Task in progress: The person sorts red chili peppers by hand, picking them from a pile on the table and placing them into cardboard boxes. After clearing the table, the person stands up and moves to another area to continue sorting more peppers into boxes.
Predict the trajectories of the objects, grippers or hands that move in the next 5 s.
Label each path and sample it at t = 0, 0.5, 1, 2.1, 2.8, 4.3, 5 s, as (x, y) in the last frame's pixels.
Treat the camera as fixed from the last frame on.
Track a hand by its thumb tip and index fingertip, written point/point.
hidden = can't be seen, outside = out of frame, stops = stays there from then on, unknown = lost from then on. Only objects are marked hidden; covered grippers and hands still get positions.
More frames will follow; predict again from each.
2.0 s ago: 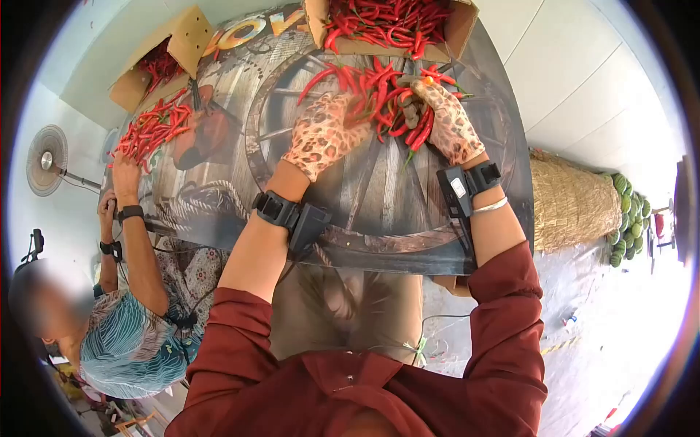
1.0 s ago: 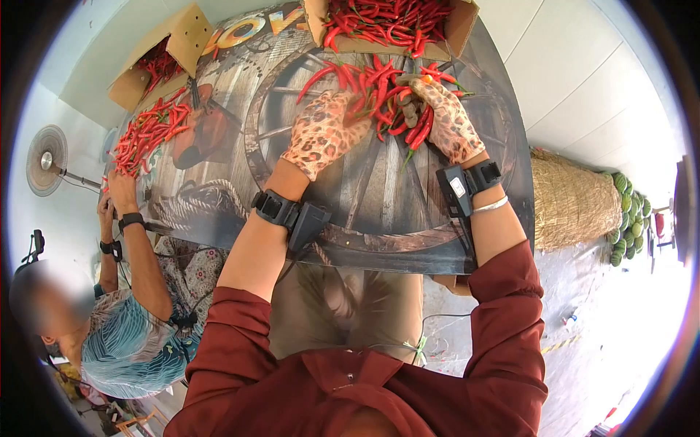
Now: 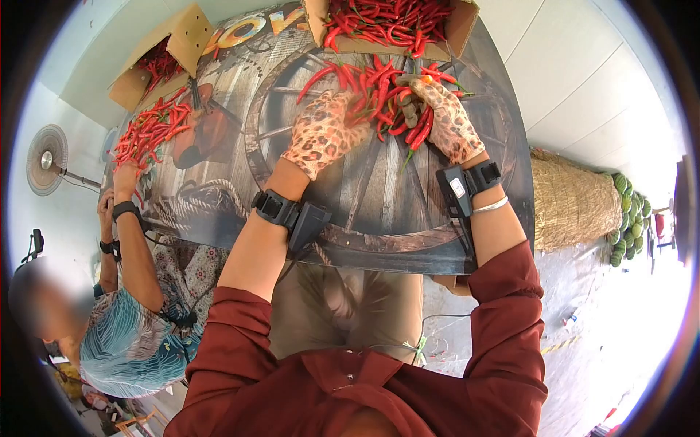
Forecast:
left hand: (365, 127)/(351, 93) (365, 127)/(351, 95) (363, 130)/(349, 95) (364, 127)/(353, 96) (365, 125)/(353, 94) (364, 135)/(350, 98) (369, 144)/(358, 98)

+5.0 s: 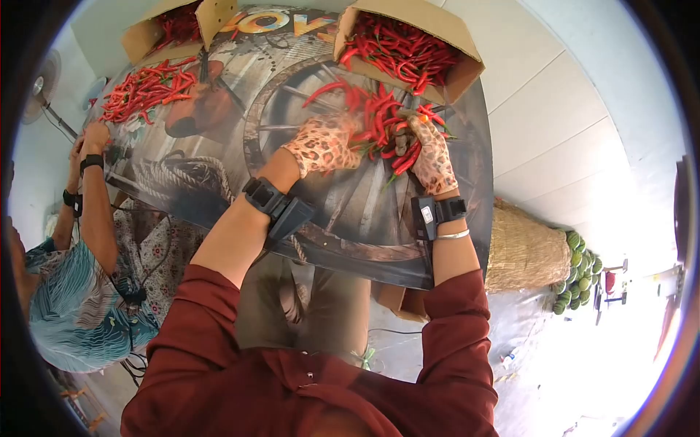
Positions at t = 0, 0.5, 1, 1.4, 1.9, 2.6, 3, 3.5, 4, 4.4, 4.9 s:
bunch of red chili peppers: (359, 140) (350, 133) (351, 121) (351, 121) (350, 128) (350, 136) (349, 139) (331, 127) (333, 128) stops
left hand: (362, 161)/(361, 119) (357, 136)/(352, 115) (347, 98)/(356, 95) (346, 98)/(357, 95) (344, 94)/(363, 99) (339, 90)/(366, 96) (355, 102)/(368, 103) (334, 93)/(344, 91) (335, 94)/(344, 93) (336, 95)/(342, 95) (332, 99)/(344, 94)
right hand: (415, 119)/(399, 115) (416, 119)/(401, 113) (416, 118)/(402, 112) (417, 118)/(402, 114) (401, 113)/(393, 114) (375, 70)/(365, 71) (369, 65)/(359, 63) (450, 100)/(446, 94) (437, 132)/(438, 108) (442, 141)/(447, 127) (430, 119)/(424, 102)

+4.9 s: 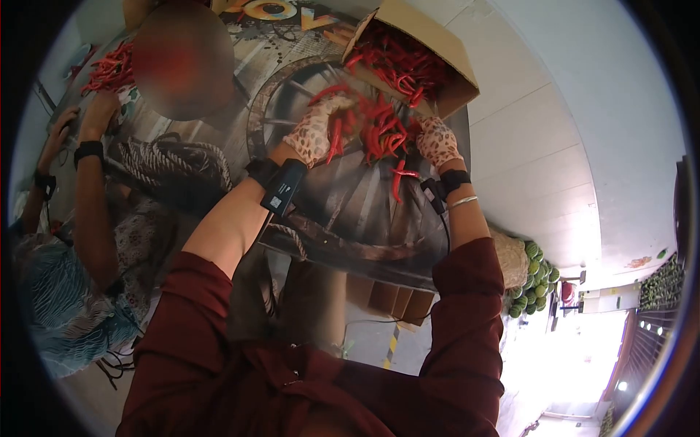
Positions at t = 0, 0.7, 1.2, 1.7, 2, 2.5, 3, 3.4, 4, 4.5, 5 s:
bunch of red chili peppers: (399, 177) (401, 177) (404, 160) (397, 128) (400, 116) (453, 147) (477, 305) (419, 303) hidden hidden hidden
bunch of red chili peppers: (338, 133) (339, 132) (340, 131) (339, 132) (341, 133) (339, 133) (329, 128) (326, 125) (330, 132) (346, 180) (349, 190)
left hand: (338, 104)/(350, 100) (341, 103)/(351, 107) (341, 117)/(351, 102) (341, 107)/(352, 102) (344, 112)/(350, 104) (342, 104)/(351, 103) (337, 102)/(348, 100) (339, 98)/(348, 99) (341, 103)/(351, 103) (355, 149)/(369, 146) (352, 176)/(357, 157)
right hand: (420, 134)/(417, 117) (410, 166)/(417, 156) (400, 175)/(410, 157) (388, 126)/(406, 116) (384, 124)/(404, 118) (445, 143)/(443, 145) (474, 307)/(473, 303) (418, 303)/(422, 301) (437, 302)/(433, 298) (418, 221)/(413, 199) (334, 187)/(347, 161)

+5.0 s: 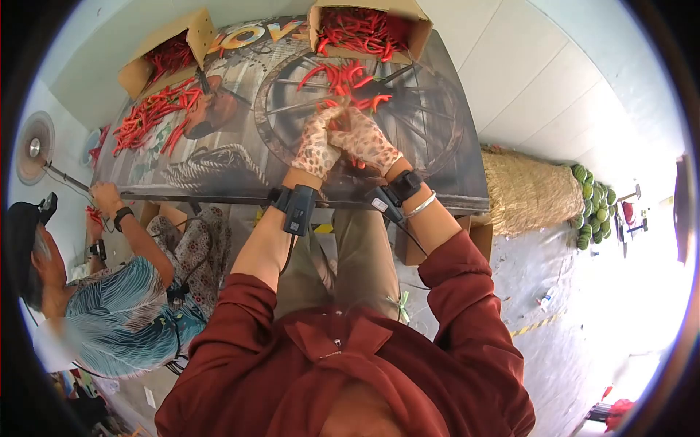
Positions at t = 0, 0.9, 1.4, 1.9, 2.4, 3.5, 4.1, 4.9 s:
bunch of red chili peppers: (346, 137) (498, 206) (471, 233) hidden hidden hidden hidden hidden
bunch of red chili peppers: (338, 78) (338, 78) (338, 78) (338, 78) (338, 78) (340, 77) (298, 76) (349, 153)
left hand: (344, 124)/(343, 109) (287, 180)/(291, 163) (316, 172)/(317, 162) (308, 172)/(311, 162) (298, 104)/(294, 91) (346, 72)/(336, 62) (293, 46)/(293, 56) (350, 108)/(348, 95)
right hand: (328, 136)/(337, 115) (492, 200)/(491, 198) (465, 235)/(474, 233) (498, 217)/(495, 215) (445, 178)/(450, 173) (446, 175)/(450, 172) (450, 170)/(453, 168) (358, 136)/(346, 128)

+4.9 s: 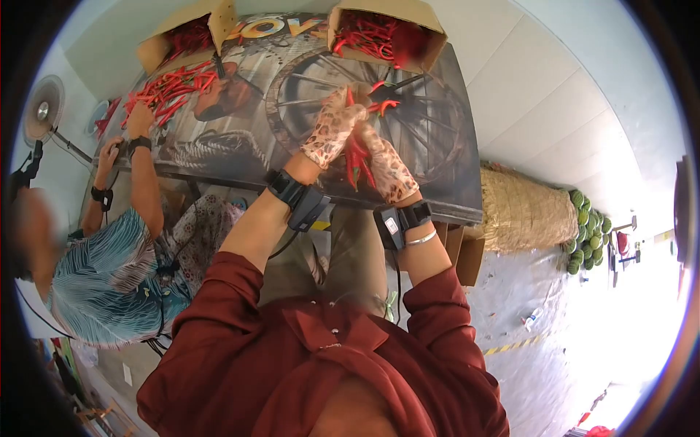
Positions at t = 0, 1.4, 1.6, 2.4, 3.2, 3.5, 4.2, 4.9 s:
bunch of red chili peppers: (355, 151) (361, 155) (363, 152) (475, 263) hidden hidden hidden hidden
bunch of red chili peppers: (382, 104) (382, 104) (382, 104) (382, 104) (382, 104) (361, 104) (357, 88) (373, 91)
left hand: (361, 109)/(361, 97) (358, 108)/(369, 105) (341, 100)/(353, 97) (340, 153)/(343, 148) (339, 158)/(343, 148) (325, 114)/(338, 99) (342, 89)/(335, 73) (368, 91)/(363, 87)
right hand: (367, 134)/(355, 127) (362, 138)/(349, 137) (368, 139)/(356, 141) (480, 253)/(477, 252) (495, 211)/(490, 207) (440, 176)/(443, 172) stops

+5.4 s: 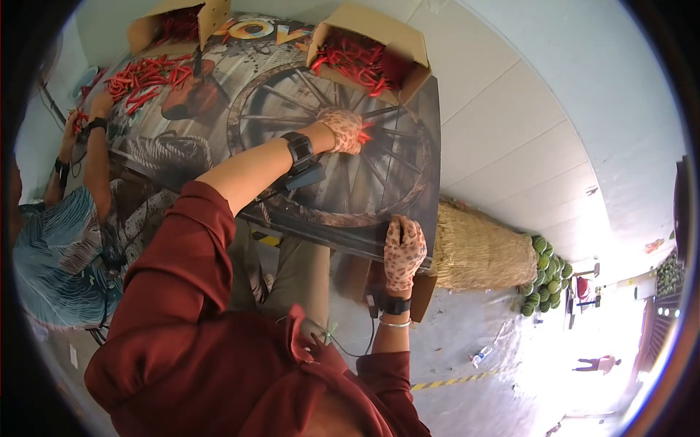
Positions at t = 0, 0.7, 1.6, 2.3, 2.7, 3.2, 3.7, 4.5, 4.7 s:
bunch of red chili peppers: (361, 133) (355, 145) (363, 185) (395, 269) (398, 328) (390, 291) hidden hidden hidden
left hand: (354, 145)/(347, 130) (346, 161)/(340, 150) (348, 201)/(350, 179) (297, 195)/(303, 177) (303, 199)/(301, 185) (300, 198)/(303, 188) (295, 197)/(301, 187) (238, 158)/(236, 146) (238, 157)/(235, 144)
right hand: (394, 224)/(397, 219) (396, 224)/(399, 219) (343, 192)/(351, 171) (417, 258)/(405, 250) (414, 321)/(408, 315) (389, 286)/(389, 288) (404, 273)/(410, 266) (407, 229)/(413, 221) (407, 230)/(413, 222)

